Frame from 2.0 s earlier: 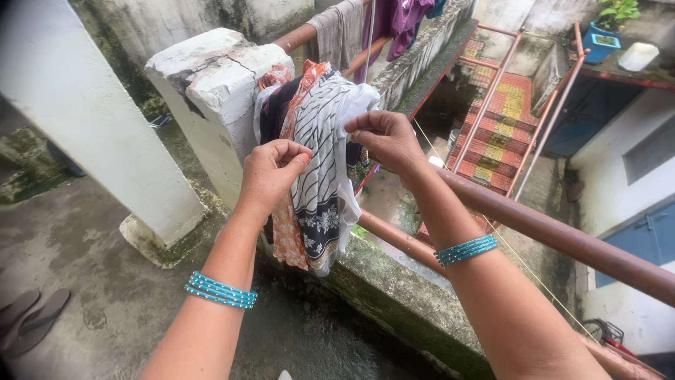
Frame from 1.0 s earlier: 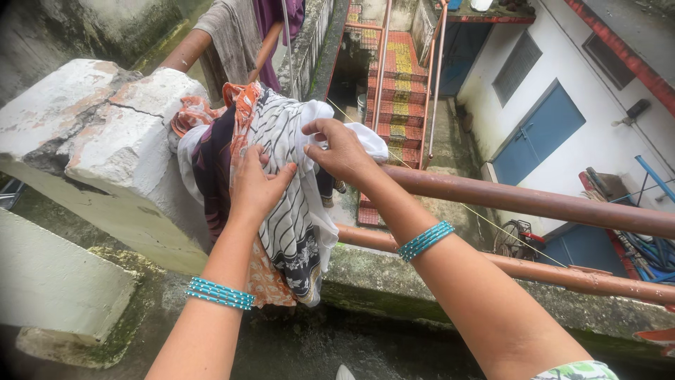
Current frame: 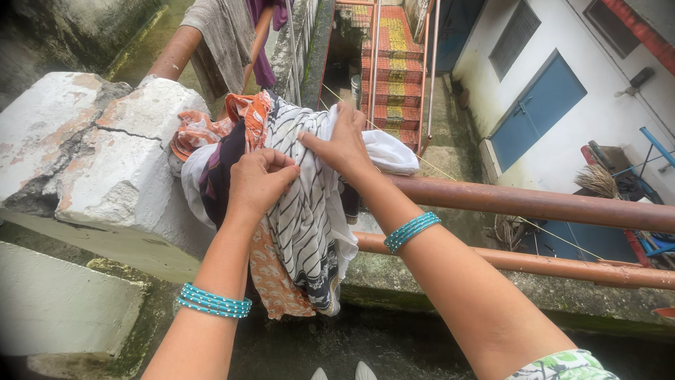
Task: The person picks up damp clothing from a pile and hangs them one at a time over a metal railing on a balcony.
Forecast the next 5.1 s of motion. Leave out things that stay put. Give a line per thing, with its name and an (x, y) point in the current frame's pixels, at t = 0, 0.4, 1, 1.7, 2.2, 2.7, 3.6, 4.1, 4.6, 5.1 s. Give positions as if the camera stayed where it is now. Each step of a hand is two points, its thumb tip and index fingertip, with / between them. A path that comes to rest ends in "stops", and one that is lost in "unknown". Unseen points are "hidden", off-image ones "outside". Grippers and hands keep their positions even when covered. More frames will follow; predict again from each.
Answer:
orange floral-print top: (256, 211) (256, 211) (256, 211) (256, 211) (256, 211) (256, 211) (241, 189) (242, 191) (248, 201) (243, 188)
white and black striped garment: (304, 201) (308, 194) (312, 193) (305, 203) (299, 195) (303, 196) (299, 208) (308, 212) (308, 212) (318, 207)
left hand: (295, 168)/(292, 166) (287, 150)/(290, 138) (283, 141)/(280, 137) (272, 146)/(241, 115) (270, 144)/(248, 138) (256, 149)/(245, 157) (237, 127)/(224, 131) (208, 112)/(195, 112) (261, 136)/(237, 143) (212, 75)/(218, 67)
right hand: (302, 139)/(340, 107) (341, 126)/(336, 111) (376, 145)/(380, 120) (299, 155)/(302, 137) (333, 161)/(338, 150) (325, 155)/(305, 133) (300, 155)/(273, 117) (309, 143)/(303, 133) (314, 148)/(308, 142) (314, 154)/(312, 124)

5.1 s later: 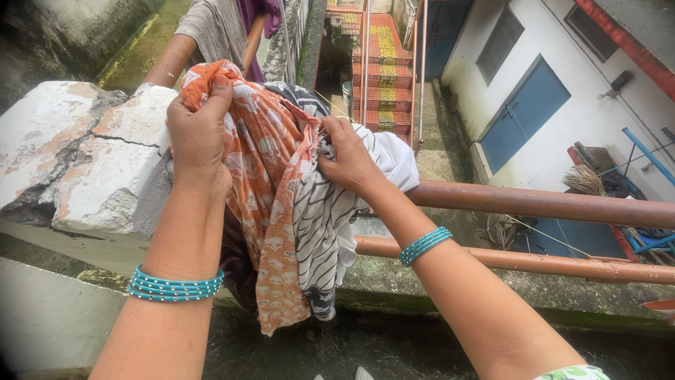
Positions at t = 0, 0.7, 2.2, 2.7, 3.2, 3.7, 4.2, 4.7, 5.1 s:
orange floral-print top: (269, 185) (262, 208) (234, 264) (218, 327) (357, 361) outside outside outside outside
white and black striped garment: (329, 206) (329, 207) (334, 265) stops
left hand: (223, 78)/(228, 70) (238, 132)/(196, 126) (165, 210)/(163, 173) (121, 217)/(146, 165) (310, 181)/(309, 165) (457, 171)/(449, 154) (641, 210)/(627, 188) outside outside/(668, 250)
right hand: (321, 154)/(318, 125) (313, 144)/(305, 131) (241, 128)/(242, 153) (294, 99)/(282, 81) (480, 147)/(461, 116) (523, 236)/(554, 193) (579, 321)/(557, 311) outside outside

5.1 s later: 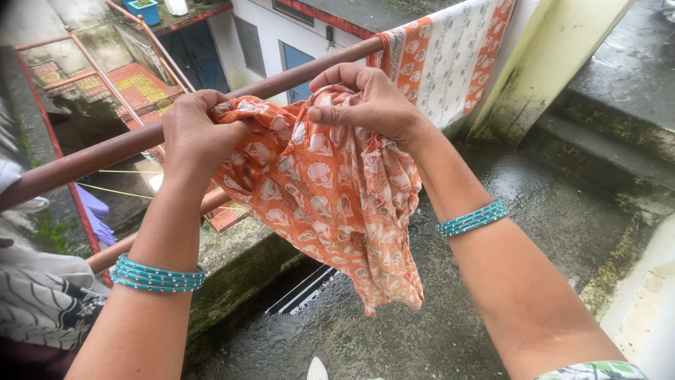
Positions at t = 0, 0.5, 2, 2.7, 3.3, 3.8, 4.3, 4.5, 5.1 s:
orange floral-print top: (332, 190) (317, 182) (358, 138) (334, 148) (311, 158) (300, 162) (311, 163) (306, 165) (312, 156)
left hand: (252, 124)/(234, 112) (249, 48)/(244, 49) (270, 50)/(280, 40) (247, 24)/(254, 23) (229, 6)/(227, 24) (214, 12)/(210, 45) (206, 11)/(205, 38) (208, 7)/(210, 29) (235, 26)/(232, 50)
right hand: (315, 117)/(317, 91) (357, 99)/(361, 94) (388, 50)/(388, 35) (381, 74)/(377, 64) (352, 91)/(349, 88) (371, 114)/(361, 106) (360, 94)/(350, 105) (350, 140)/(361, 153) (397, 89)/(402, 80)

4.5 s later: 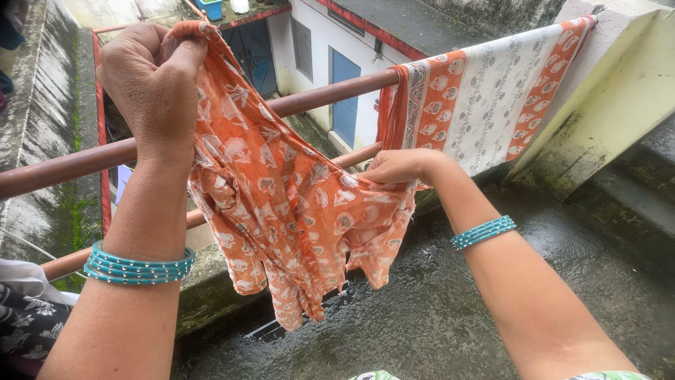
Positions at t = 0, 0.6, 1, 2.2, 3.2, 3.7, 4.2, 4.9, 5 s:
orange floral-print top: (293, 201) (304, 191) (319, 203) (302, 158) (298, 118) (310, 161) (315, 164) stops
left hand: (196, 31)/(196, 54) (227, 52)/(220, 76) (259, 93)/(246, 111) (181, 68)/(176, 73) (206, 71)/(152, 41) (231, 130)/(209, 115) (228, 149)/(206, 143) (215, 169)/(195, 179) (211, 162)/(200, 174)
right hand: (354, 176)/(366, 190) (416, 127)/(423, 119) (431, 107)/(430, 111) (423, 26)/(397, 42) (349, 17)/outside (341, 92)/(339, 76) (355, 103)/(349, 105) (364, 101)/(358, 102) (367, 103)/(361, 101)

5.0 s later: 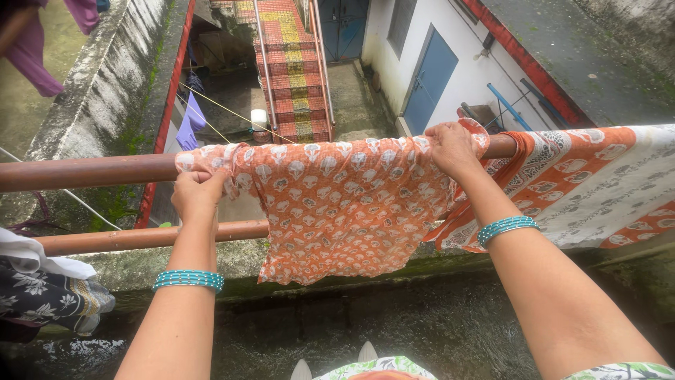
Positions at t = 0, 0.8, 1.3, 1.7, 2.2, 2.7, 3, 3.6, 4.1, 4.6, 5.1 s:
orange floral-print top: (343, 204) (339, 210) (341, 209) (351, 207) (358, 203) (368, 195) (369, 196) (374, 218) (375, 213) (370, 212) (364, 209)
left hand: (225, 170)/(210, 178) (234, 158)/(227, 160) (240, 174)/(217, 173) (270, 163)/(245, 147) (304, 165)/(276, 149) (303, 164)/(276, 148) (301, 162)/(274, 148) (405, 158)/(394, 134) (413, 142)/(410, 139) (370, 132)/(368, 128) (392, 136)/(395, 130)
right hand: (434, 142)/(428, 135) (471, 155)/(471, 162) (478, 116)/(468, 120) (468, 147)/(465, 140) (474, 133)/(479, 133) (503, 81)/(504, 76) (485, 111)/(483, 96) (480, 132)/(472, 95) (486, 144)/(488, 126) (512, 95)/(513, 86) (456, 127)/(455, 97)

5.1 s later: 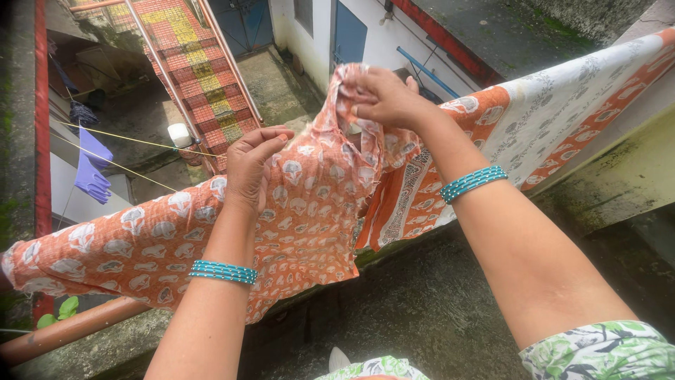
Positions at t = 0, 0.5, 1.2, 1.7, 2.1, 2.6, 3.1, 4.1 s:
orange floral-print top: (285, 216) (284, 217) (277, 225) (265, 222) (273, 218) (279, 213) (271, 220) (267, 245)
left hand: (283, 139)/(285, 131) (288, 139)/(290, 129) (274, 140)/(275, 139) (170, 191)/(156, 181) (151, 211)/(120, 206) (143, 214)/(119, 209) (123, 212)/(115, 209) (65, 230)/(61, 220)
right hand: (355, 111)/(348, 81) (366, 127)/(369, 120) (347, 141)/(350, 130) (361, 138)/(376, 123) (381, 128)/(391, 117) (411, 113)/(401, 109) (400, 116)/(390, 101) (220, 173)/(197, 163)

